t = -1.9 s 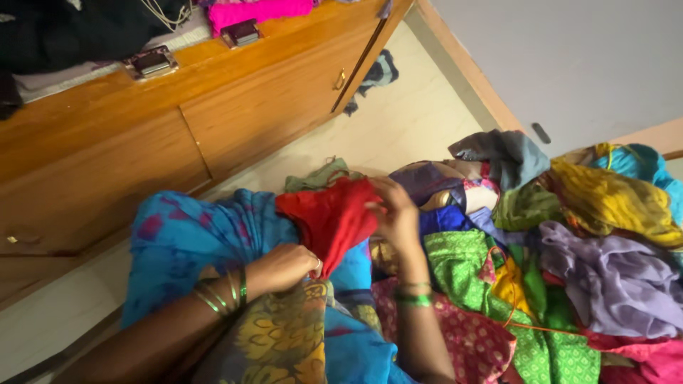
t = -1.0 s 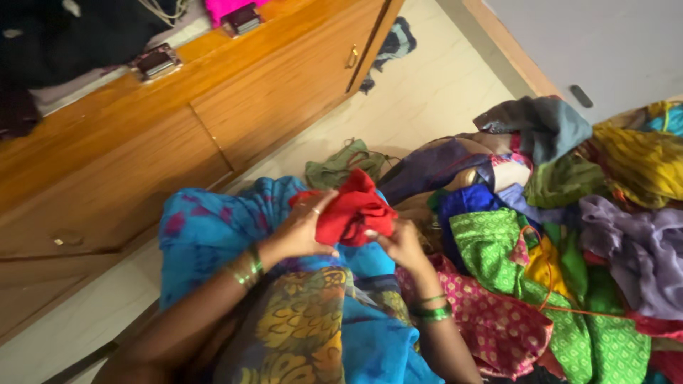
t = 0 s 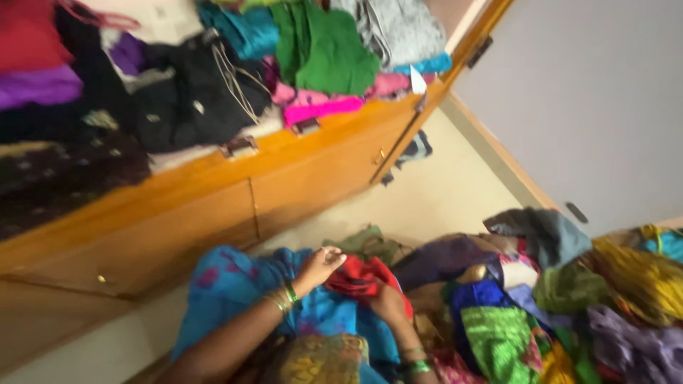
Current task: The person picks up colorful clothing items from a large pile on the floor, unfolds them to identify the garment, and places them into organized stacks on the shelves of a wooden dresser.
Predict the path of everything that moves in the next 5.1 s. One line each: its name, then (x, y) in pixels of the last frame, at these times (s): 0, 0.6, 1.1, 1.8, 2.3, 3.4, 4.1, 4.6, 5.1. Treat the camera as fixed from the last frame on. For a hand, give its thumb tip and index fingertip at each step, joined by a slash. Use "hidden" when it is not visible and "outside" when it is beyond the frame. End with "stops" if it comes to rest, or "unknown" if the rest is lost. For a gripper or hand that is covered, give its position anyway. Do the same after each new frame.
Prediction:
red blouse: (365, 277) (439, 168) (315, 53) (320, 37) stops
grey blouse with pink trim: (542, 231) (542, 231) (542, 231) (542, 231) (542, 231) (524, 240) (445, 249) (362, 262) (279, 224)
left hand: (348, 258)/(343, 251) (254, 153)/(227, 116) (250, 152)/(226, 117) (232, 153)/(204, 115) unknown
right hand: (364, 295)/(368, 278) (446, 174)/(450, 161) (300, 106)/(311, 74) (305, 165)/(323, 143) (478, 290)/(481, 293) (505, 263)/(532, 254) (434, 274)/(436, 273) (395, 260)/(399, 235) (302, 266)/(303, 244)

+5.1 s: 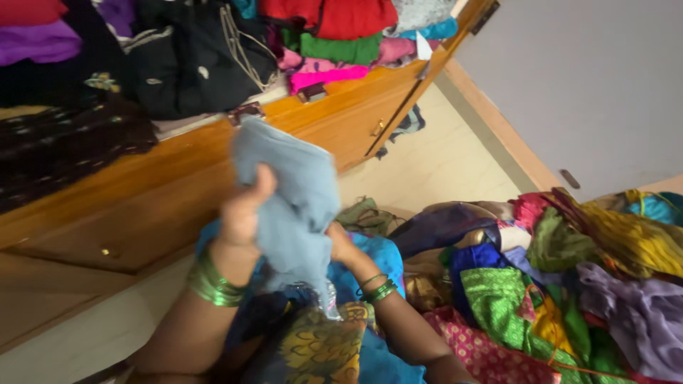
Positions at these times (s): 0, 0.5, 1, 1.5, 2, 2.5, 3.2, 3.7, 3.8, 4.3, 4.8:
grey blouse with pink trim: (290, 203) (243, 222) (304, 230) (304, 241) (299, 234) (324, 243) (319, 235) (327, 247) (322, 244) (330, 222) (330, 226)
left hand: (261, 167)/(285, 148) (144, 199)/(154, 194) (242, 271)/(233, 240) (247, 198)/(254, 201) (265, 202)/(280, 202) (271, 211)/(260, 194) (306, 198)/(307, 196) (308, 221)/(313, 210) (291, 209)/(297, 201) (321, 235)/(310, 211) (312, 232)/(310, 229)
right hand: (310, 244)/(309, 223) (380, 211)/(378, 208) (396, 205)/(401, 190) (385, 243)/(374, 215) (314, 246)/(313, 225) (340, 228)/(336, 222) (327, 229)/(329, 226) (329, 223)/(327, 216) (339, 218)/(335, 202) (353, 212)/(348, 184) (352, 198)/(355, 171)

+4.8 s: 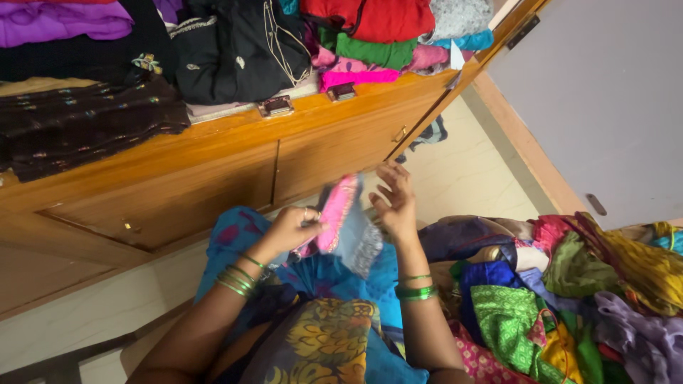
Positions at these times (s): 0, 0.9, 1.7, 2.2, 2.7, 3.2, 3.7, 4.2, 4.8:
grey blouse with pink trim: (345, 224) (326, 231) (358, 236) (339, 248) (352, 259) (356, 258) (350, 250) (342, 220) (373, 265)
left hand: (326, 227)/(324, 224) (330, 229)/(325, 225) (272, 194)/(267, 192) (337, 207)/(334, 205) (348, 217)/(375, 199) (368, 230)/(361, 174) (357, 218)/(356, 203) (330, 203)/(328, 199) (343, 264)/(336, 258)
right hand: (371, 199)/(377, 172) (347, 228)/(341, 212) (466, 204)/(465, 196) (374, 228)/(367, 225) (356, 223)/(360, 219) (352, 224)/(357, 223) (365, 215)/(369, 213) (375, 239)/(375, 231) (393, 262)/(397, 249)

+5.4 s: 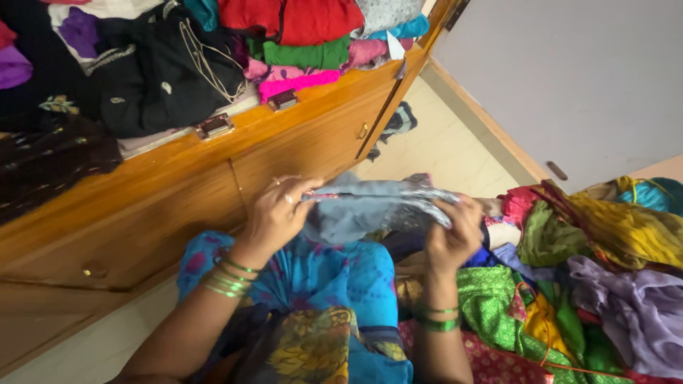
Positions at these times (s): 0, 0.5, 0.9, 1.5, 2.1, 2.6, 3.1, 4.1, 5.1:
grey blouse with pink trim: (368, 208) (376, 236) (420, 216) (396, 286) (389, 277) (373, 273) (356, 269) (320, 131) outside
left hand: (313, 199)/(315, 186) (328, 199)/(332, 189) (365, 223)/(374, 215) (362, 325)/(365, 316) (360, 317)/(364, 276) (360, 285)/(353, 288) (350, 285)/(344, 244) (213, 131)/(189, 95) (203, 136)/(174, 96)
right hand: (432, 216)/(430, 196) (457, 231)/(453, 210) (498, 255)/(493, 237) (429, 290)/(426, 268) (376, 305)/(379, 283) (357, 299)/(371, 261) (366, 280)/(371, 265) (378, 140)/(366, 130) outside

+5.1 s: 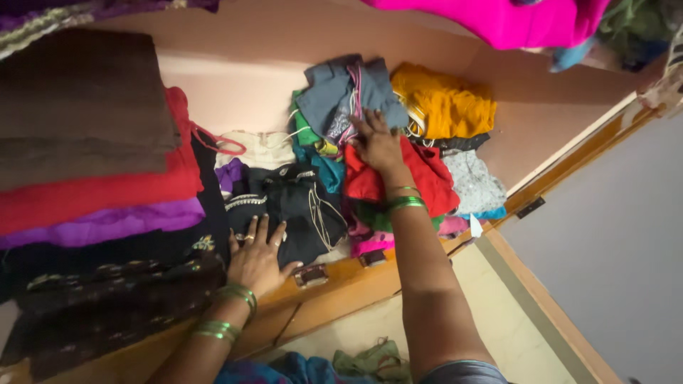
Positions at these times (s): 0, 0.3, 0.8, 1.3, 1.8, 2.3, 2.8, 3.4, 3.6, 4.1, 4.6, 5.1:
lavender blouse: outside outside outside outside outside outside outside (370, 351) (327, 351) outside outside outside
left hand: (297, 265)/(281, 222) (293, 263)/(277, 220) (265, 269)/(251, 222) unknown
right hand: (350, 144)/(351, 117) (355, 170)/(363, 136) (437, 377)/(441, 376) outside outside outside outside outside outside outside outside outside

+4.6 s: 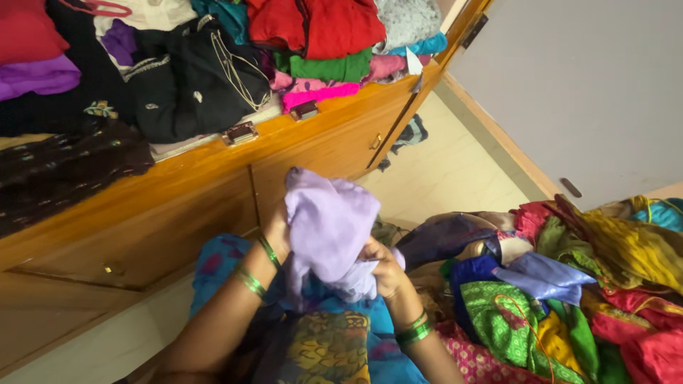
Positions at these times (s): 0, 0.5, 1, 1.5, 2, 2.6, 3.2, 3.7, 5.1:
lavender blouse: (331, 229) (341, 231) (367, 246) (349, 244) (350, 239) (342, 243) (339, 232) (342, 225) (348, 263)
left hand: (300, 191)/(319, 191) (272, 180)/(284, 176) (359, 238)/(356, 228) (360, 232)/(360, 222) (303, 199)/(303, 185) (281, 182)/(282, 176) (349, 234)/(351, 224) (351, 240)/(348, 221) (322, 279)/(338, 279)
right hand: (364, 263)/(349, 238) (407, 249)/(402, 232) (398, 251)/(392, 221) (366, 267)/(361, 227) (413, 234)/(414, 227) (452, 226)/(452, 218) (364, 246)/(365, 236) (347, 268)/(357, 230) (393, 263)/(396, 260)

